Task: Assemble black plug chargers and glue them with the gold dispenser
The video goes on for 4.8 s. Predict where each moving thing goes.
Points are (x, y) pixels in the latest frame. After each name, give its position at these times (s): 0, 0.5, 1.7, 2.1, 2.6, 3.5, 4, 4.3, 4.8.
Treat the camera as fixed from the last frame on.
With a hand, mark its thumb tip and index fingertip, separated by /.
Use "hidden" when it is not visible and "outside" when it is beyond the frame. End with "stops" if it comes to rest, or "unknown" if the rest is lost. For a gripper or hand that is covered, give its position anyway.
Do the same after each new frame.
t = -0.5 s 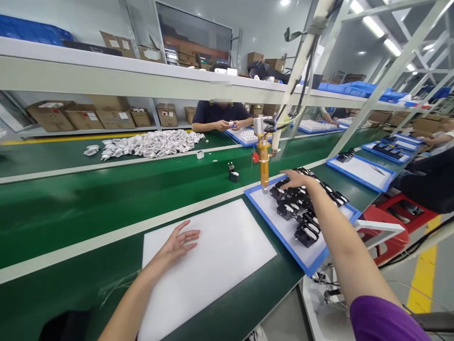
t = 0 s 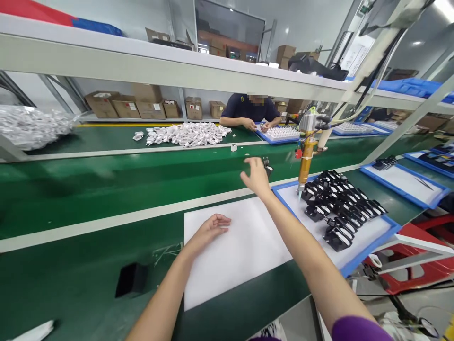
gold glue dispenser: (306, 159) (306, 159) (296, 164) (277, 167) (285, 169) (284, 170) (285, 171) (285, 168) (281, 167)
black plug charger: (268, 169) (254, 168) (220, 260) (219, 255) (249, 256) (262, 249) (265, 248) (245, 247) (227, 255)
left hand: (227, 230)/(227, 221) (225, 222)/(226, 217) (221, 274)/(208, 229) (223, 263)/(220, 245) (253, 263)/(245, 247) (265, 256)/(257, 245) (268, 253)/(259, 245) (246, 254)/(242, 239) (197, 225)/(188, 214)
right hand: (243, 171)/(244, 165) (250, 170)/(253, 168) (286, 181)/(281, 176) (263, 179)/(249, 176) (267, 184)/(254, 190) (265, 183)/(253, 186) (268, 186)/(256, 185) (271, 180)/(259, 179) (265, 178)/(259, 180)

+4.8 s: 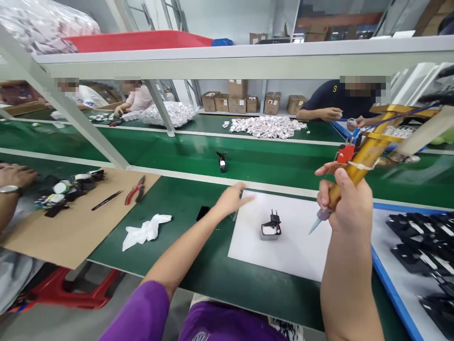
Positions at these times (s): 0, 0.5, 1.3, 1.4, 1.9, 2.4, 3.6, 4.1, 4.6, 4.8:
gold glue dispenser: (367, 156) (364, 155) (358, 158) (357, 158) (356, 162) (353, 159) (361, 156) (370, 155) (377, 156) (379, 156)
black plug charger: (223, 165) (233, 158) (241, 239) (247, 242) (277, 263) (280, 256) (242, 223) (251, 216) stops
left hand: (251, 197)/(246, 186) (233, 168)/(228, 151) (252, 244)/(248, 234) (258, 248)/(254, 236) (279, 256)/(274, 240) (281, 252)/(275, 237) (245, 227)/(239, 219) (251, 226)/(248, 215) (250, 228)/(244, 216) (251, 228)/(244, 217)
right hand: (337, 167)/(327, 169) (331, 166)/(329, 166) (324, 173)/(310, 173) (320, 175)/(306, 178) (316, 177)/(303, 186) (318, 175)/(301, 174) (328, 174)/(337, 167) (334, 171)/(346, 165) (339, 171)/(349, 166) (340, 172)/(350, 166)

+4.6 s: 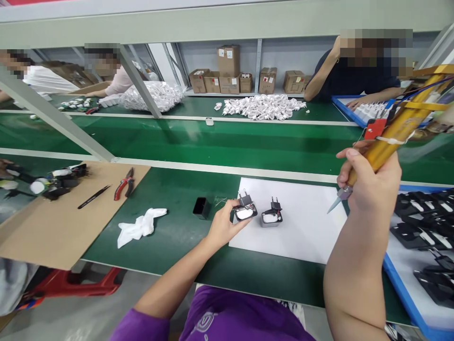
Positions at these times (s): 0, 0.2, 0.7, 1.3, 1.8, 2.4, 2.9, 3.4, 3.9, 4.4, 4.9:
gold glue dispenser: (396, 134) (397, 134) (405, 133) (403, 132) (397, 134) (397, 134) (393, 136) (395, 136) (396, 136) (426, 136) outside
black plug charger: (271, 218) (271, 218) (271, 218) (267, 221) (253, 211) (263, 226) (251, 213) (252, 216) (255, 222) (268, 224) (276, 221)
black plug charger: (245, 211) (246, 211) (260, 201) (266, 206) (268, 207) (266, 210) (268, 212) (269, 215) (271, 215) (268, 208) (269, 209)
left hand: (249, 217)/(241, 206) (249, 218)/(242, 207) (265, 206)/(261, 196) (273, 226)/(269, 203) (250, 200)/(270, 201) (271, 235)/(269, 205) (245, 204)/(268, 204) (244, 209)/(269, 207) (251, 219)/(271, 210) (273, 233)/(268, 203) (281, 227)/(267, 200)
right hand: (348, 154)/(359, 147) (348, 155)/(360, 147) (351, 150)/(362, 145) (352, 151)/(364, 145) (357, 149)/(366, 147) (359, 148)/(367, 147) (360, 148)/(369, 147) (361, 148)/(368, 147) (361, 149)/(369, 147) (373, 144)/(403, 149) (281, 244)/(288, 220)

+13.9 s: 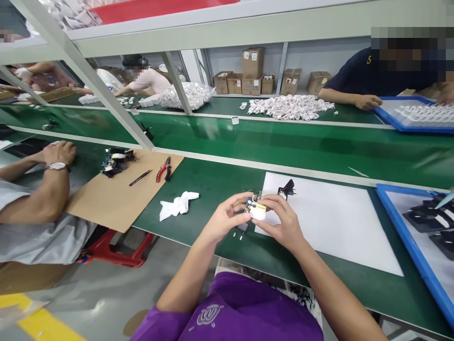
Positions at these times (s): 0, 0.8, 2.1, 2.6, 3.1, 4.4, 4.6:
empty black charger casing: (261, 203) (240, 212) (255, 200) (279, 171) (276, 172) (296, 185) (291, 179)
green circuit board with wired plug: (256, 209) (255, 222) (278, 195) (311, 167) (321, 172) (331, 168) (335, 167)
left hand: (253, 215)/(253, 196) (231, 201)/(253, 203) (262, 205)/(258, 195) (290, 179)/(284, 157) (285, 180)/(285, 158) (304, 206)/(311, 162) (303, 198)/(300, 160)
right hand: (256, 219)/(257, 204) (250, 238)/(249, 213) (287, 193)/(279, 185) (330, 169)/(314, 153) (342, 171)/(314, 158) (361, 175)/(333, 156) (354, 183)/(342, 153)

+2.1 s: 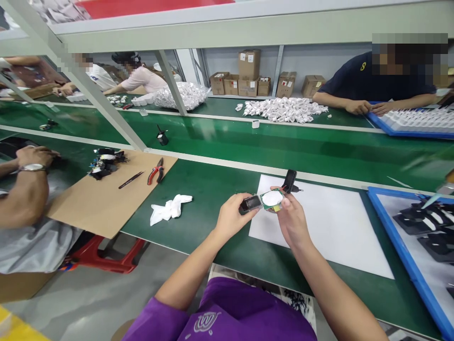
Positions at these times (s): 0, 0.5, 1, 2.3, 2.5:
empty black charger casing: (250, 205) (274, 175) (271, 177) (290, 190) (285, 184)
green circuit board with wired plug: (272, 200) (305, 173) (315, 178) (325, 174) (329, 174)
left hand: (257, 209)/(253, 199) (285, 183)/(279, 162) (279, 185)/(280, 162) (298, 212)/(305, 168) (298, 204)/(294, 166)
right hand: (282, 198)/(273, 190) (324, 176)/(308, 158) (336, 178)/(309, 164) (355, 183)/(327, 162) (348, 191)/(336, 159)

